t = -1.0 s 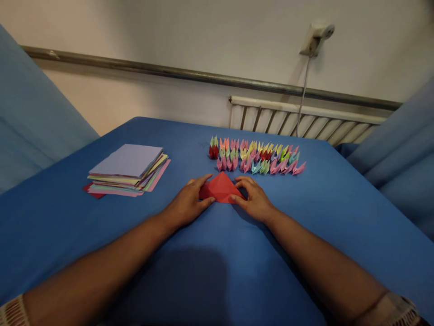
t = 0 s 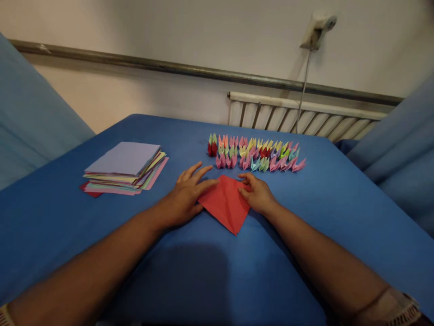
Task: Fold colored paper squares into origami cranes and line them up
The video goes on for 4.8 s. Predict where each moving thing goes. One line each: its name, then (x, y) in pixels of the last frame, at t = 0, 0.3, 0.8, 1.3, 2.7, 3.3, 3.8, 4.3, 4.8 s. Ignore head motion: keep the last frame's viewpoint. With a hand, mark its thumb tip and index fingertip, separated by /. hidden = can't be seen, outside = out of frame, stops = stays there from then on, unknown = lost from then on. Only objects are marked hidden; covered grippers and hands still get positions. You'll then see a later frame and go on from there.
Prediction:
red origami paper: (227, 202) (229, 203) (224, 188) (228, 188) (220, 188) (216, 182) (212, 182) (215, 183) (218, 183)
left hand: (206, 201)/(220, 186) (212, 206)/(221, 204) (211, 195)/(207, 193) (221, 221)/(229, 199) (214, 194)/(213, 195) (205, 186)/(205, 177) (227, 233)/(222, 199) (219, 224)/(207, 189) (224, 232)/(218, 194)
right hand: (240, 189)/(237, 177) (243, 194)/(230, 187) (238, 193)/(237, 187) (233, 191)/(240, 184) (231, 189)/(235, 198) (221, 206)/(216, 193) (220, 210)/(215, 195) (220, 209)/(214, 194) (233, 212)/(234, 200)

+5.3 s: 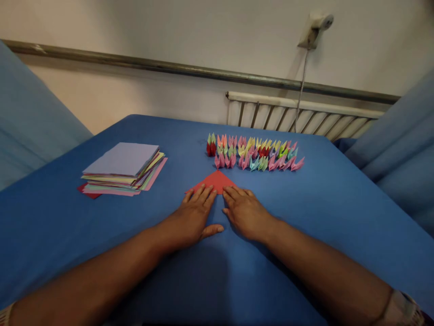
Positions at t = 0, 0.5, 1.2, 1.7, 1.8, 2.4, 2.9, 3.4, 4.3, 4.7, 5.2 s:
red origami paper: (218, 182) (217, 183) (214, 179) (215, 182) (217, 185) (224, 195) (222, 190) (219, 187) stops
left hand: (223, 228)/(218, 194) (211, 197)/(203, 174) (211, 187)/(214, 183) (212, 188)/(216, 182) (212, 187)/(215, 183) (206, 191)/(214, 186) (209, 194)/(211, 194) (205, 190)/(199, 194) (219, 216)/(210, 185) (225, 232)/(222, 195) (218, 232)/(211, 194)
right hand: (224, 207)/(221, 195) (236, 189)/(238, 184) (234, 186)/(237, 175) (231, 187)/(235, 171) (232, 187)/(236, 172) (243, 187)/(235, 178) (240, 201)/(233, 191) (237, 191)/(241, 195) (231, 193)/(231, 181) (228, 197)/(228, 180) (234, 192)/(236, 177)

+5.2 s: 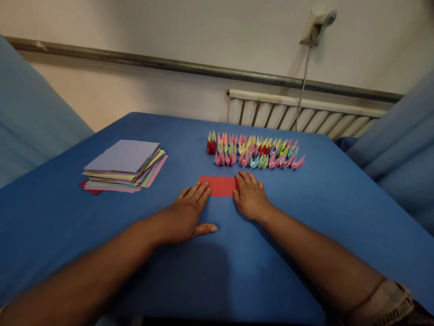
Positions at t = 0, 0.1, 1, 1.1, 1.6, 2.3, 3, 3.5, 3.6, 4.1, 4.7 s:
red origami paper: (220, 186) (220, 186) (223, 186) (224, 186) (224, 186) (224, 191) (216, 190) (224, 193) (223, 194) (220, 185) (224, 184)
left hand: (218, 229)/(212, 191) (214, 224)/(204, 189) (215, 194)/(219, 184) (214, 194)/(219, 184) (214, 195)/(220, 185) (210, 191)/(215, 190) (207, 185)/(201, 181) (210, 197)/(216, 183) (209, 196)/(214, 190) (210, 193)/(212, 191) (226, 210)/(225, 180)
right hand: (234, 190)/(236, 175) (235, 189)/(238, 176) (230, 193)/(239, 182) (230, 193)/(237, 183) (230, 193)/(236, 182) (238, 179)/(232, 174) (239, 174)/(238, 166) (236, 185)/(231, 183) (240, 190)/(231, 186) (235, 192)/(233, 189) (222, 204)/(220, 182)

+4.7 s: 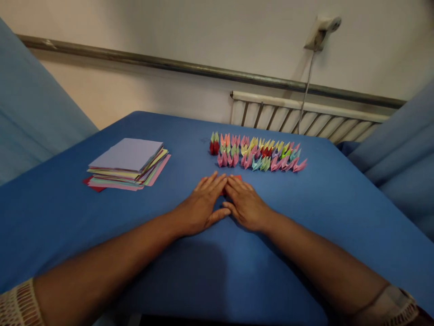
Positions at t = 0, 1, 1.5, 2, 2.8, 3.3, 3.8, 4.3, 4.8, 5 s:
red origami paper: (227, 184) (223, 185) (224, 185) (226, 184) (224, 182) (225, 177) (228, 172) (229, 174) (229, 178) (231, 180)
left hand: (228, 210)/(227, 180) (225, 234)/(219, 195) (215, 187)/(211, 171) (221, 186)/(214, 176) (217, 186)/(215, 185) (221, 178)/(213, 169) (217, 173)/(214, 173) (219, 175)/(216, 176) (222, 179)/(220, 180) (226, 187)/(224, 182)
right hand: (224, 204)/(222, 182) (219, 219)/(225, 194) (237, 187)/(238, 176) (234, 188)/(236, 173) (234, 187)/(239, 166) (238, 177)/(243, 180) (240, 175)/(242, 179) (238, 179)/(236, 179) (233, 189)/(232, 184) (233, 186)/(234, 184)

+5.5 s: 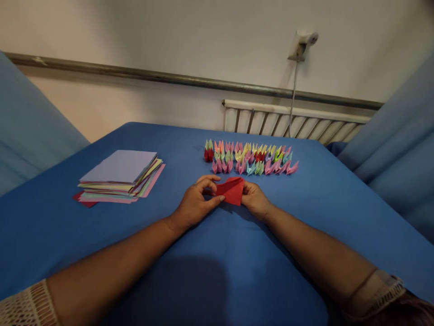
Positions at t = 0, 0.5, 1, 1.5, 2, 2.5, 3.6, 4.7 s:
red origami paper: (231, 191) (231, 193) (229, 189) (227, 194) (222, 193) (221, 199) stops
left hand: (224, 197)/(217, 196) (222, 197)/(216, 197) (221, 194)/(215, 193) (222, 192)/(219, 185) (215, 185)/(214, 182) (215, 190)/(217, 186) (216, 201)/(215, 203) (214, 198)/(210, 183)
right hand: (227, 198)/(225, 188) (230, 208)/(224, 190) (228, 206)/(225, 190) (228, 194)/(232, 199) (230, 190)/(231, 194) (232, 199)/(229, 192) (229, 202)/(229, 204) (234, 207)/(222, 206)

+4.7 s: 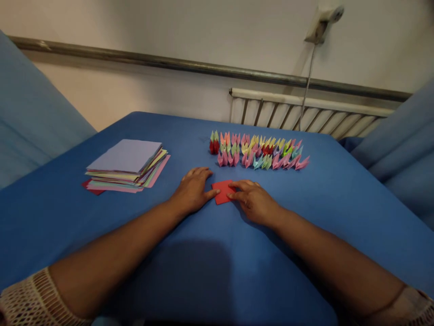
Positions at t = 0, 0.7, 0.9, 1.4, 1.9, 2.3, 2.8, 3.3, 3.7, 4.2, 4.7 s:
left hand: (218, 190)/(214, 176) (221, 192)/(222, 178) (222, 187)/(224, 169) (224, 188)/(226, 173) (222, 195)/(226, 193) (224, 202)/(226, 194) (224, 200)/(224, 195) (221, 191)/(223, 190) (224, 192)/(228, 192) (218, 206)/(224, 198) (234, 201)/(235, 201)
right hand: (238, 200)/(225, 199) (236, 195)/(228, 183) (235, 191)/(233, 169) (233, 193)/(229, 178) (238, 201)/(228, 193) (236, 198)/(231, 194) (235, 198)/(231, 196) (233, 193)/(236, 194) (233, 190)/(227, 184) (234, 200)/(225, 189) (238, 193)/(227, 190)

